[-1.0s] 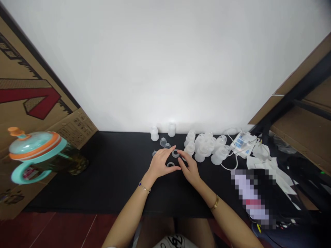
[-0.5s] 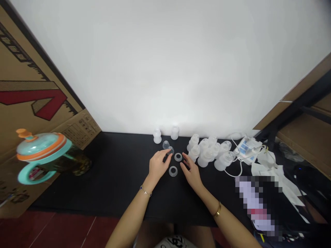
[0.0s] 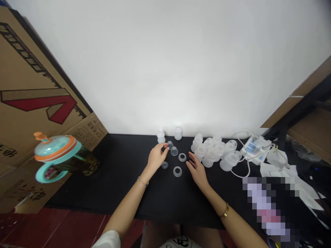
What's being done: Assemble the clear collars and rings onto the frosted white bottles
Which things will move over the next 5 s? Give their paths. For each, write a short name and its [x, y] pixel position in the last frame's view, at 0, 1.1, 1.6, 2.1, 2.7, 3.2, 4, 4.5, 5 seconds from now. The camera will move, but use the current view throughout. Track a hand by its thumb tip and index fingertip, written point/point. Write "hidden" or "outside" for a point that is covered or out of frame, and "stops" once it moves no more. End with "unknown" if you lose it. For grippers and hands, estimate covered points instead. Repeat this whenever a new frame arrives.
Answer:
clear plastic collar ring: [177, 172] [177, 172] [177, 171] [183, 160] [185, 160] [186, 160] [186, 160] [186, 160] [183, 161]
clear silicone nipple: [165, 165] hidden [164, 151] [165, 151] [166, 157] [169, 158] [168, 157] stops
left hand: [167, 148]/[168, 145] [169, 162]/[169, 162] [168, 156]/[171, 154] [169, 154]/[169, 155] [172, 154]/[171, 157] [173, 159]/[174, 156] [175, 160]/[175, 156] [172, 155]/[172, 158] [173, 158]/[172, 156]
right hand: [187, 161]/[188, 152] [176, 175]/[177, 163] [177, 176]/[176, 166] [185, 160]/[182, 158] [189, 155]/[183, 159] [189, 155]/[186, 161] [189, 155]/[186, 162] [189, 155]/[185, 161] [183, 165]/[185, 158]

